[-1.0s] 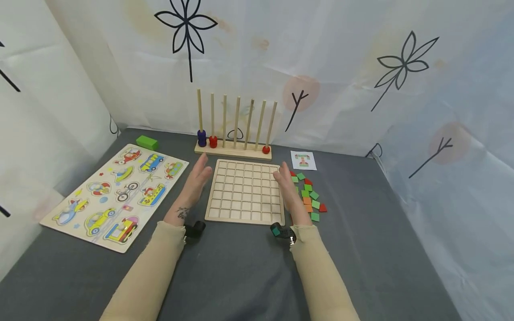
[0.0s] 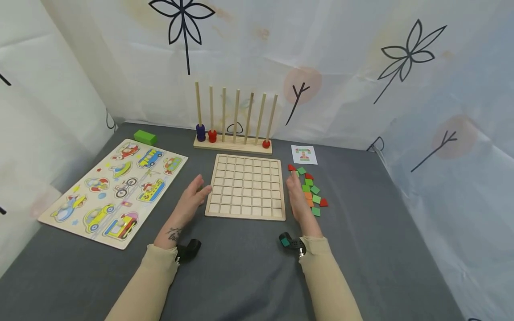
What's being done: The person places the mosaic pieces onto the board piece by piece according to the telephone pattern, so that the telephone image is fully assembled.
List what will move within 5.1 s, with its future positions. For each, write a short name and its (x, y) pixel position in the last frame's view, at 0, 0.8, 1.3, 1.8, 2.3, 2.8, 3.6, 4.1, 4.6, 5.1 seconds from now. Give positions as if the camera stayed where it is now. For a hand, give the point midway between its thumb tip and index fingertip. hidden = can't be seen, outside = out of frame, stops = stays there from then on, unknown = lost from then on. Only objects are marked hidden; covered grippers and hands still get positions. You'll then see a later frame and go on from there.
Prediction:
green square tile: (316, 211) (316, 211) (316, 211) (316, 211) (316, 211) (316, 209) (278, 171) (267, 175) stops
left hand: (203, 181) (208, 203) stops
right hand: (289, 175) (292, 180) (315, 181) (318, 194) (316, 214) (316, 212) (278, 171) (266, 175) stops

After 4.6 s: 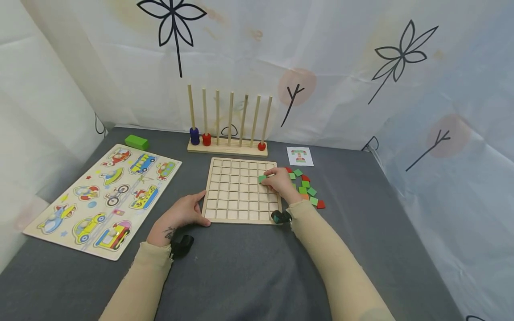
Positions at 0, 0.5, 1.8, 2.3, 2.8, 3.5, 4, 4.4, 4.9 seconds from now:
red quarter-circle tile: (321, 205) (321, 205) (321, 205) (320, 205) (321, 205) (294, 174) (271, 163) (265, 166) (262, 172)
right hand: (261, 179) (261, 179) (323, 195) (320, 203) (320, 206) (292, 177) (265, 163) (262, 167) (259, 171)

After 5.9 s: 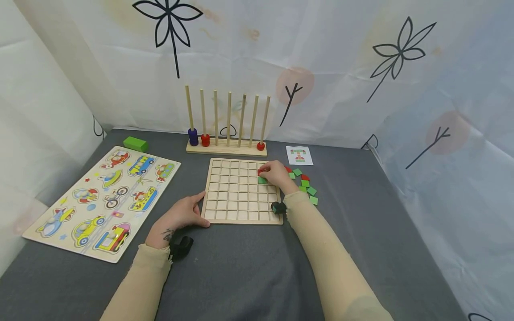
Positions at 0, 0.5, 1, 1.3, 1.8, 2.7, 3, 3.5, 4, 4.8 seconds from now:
green square tile: (313, 201) (313, 201) (313, 201) (313, 201) (314, 200) (315, 194) (303, 179) (270, 164) (255, 167) (252, 172)
right hand: (258, 171) (278, 154) (310, 175) (314, 192) (313, 200) (314, 198) (302, 181) (268, 166) (252, 168) (249, 171)

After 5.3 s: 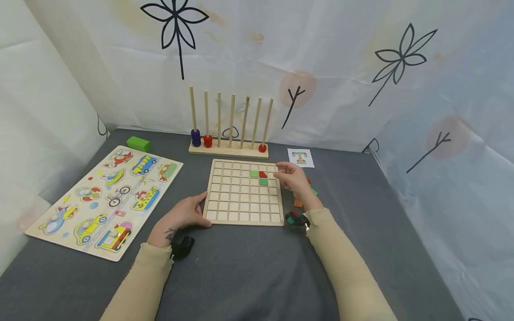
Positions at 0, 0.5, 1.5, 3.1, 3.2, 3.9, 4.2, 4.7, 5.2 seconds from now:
green square tile: (314, 193) (313, 193) (312, 193) (270, 163) (262, 163) (246, 172) stops
right hand: (274, 170) (306, 186) (315, 196) (270, 164) (262, 163) (245, 171) (245, 172) (257, 162) (295, 173)

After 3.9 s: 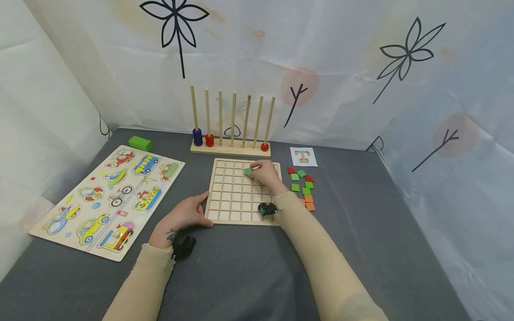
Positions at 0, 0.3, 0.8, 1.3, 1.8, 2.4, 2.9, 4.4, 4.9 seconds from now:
lime green square tile: (296, 187) (296, 187) (296, 187) (296, 187) (296, 187) (295, 185) (280, 168) (240, 170) (238, 172)
right hand: (247, 170) (247, 171) (259, 162) (297, 172) (297, 186) (295, 186) (279, 170) (238, 169) (237, 170)

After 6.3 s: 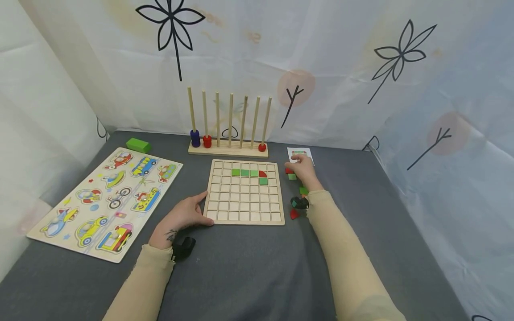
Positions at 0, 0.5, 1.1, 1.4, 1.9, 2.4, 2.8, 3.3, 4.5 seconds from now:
red quarter-circle tile: (288, 170) (288, 168) (287, 167) (276, 163) (241, 161) (226, 171) stops
right hand: (287, 161) (287, 169) (285, 170) (275, 164) (240, 160) (224, 169) (224, 170) (224, 170) (268, 157)

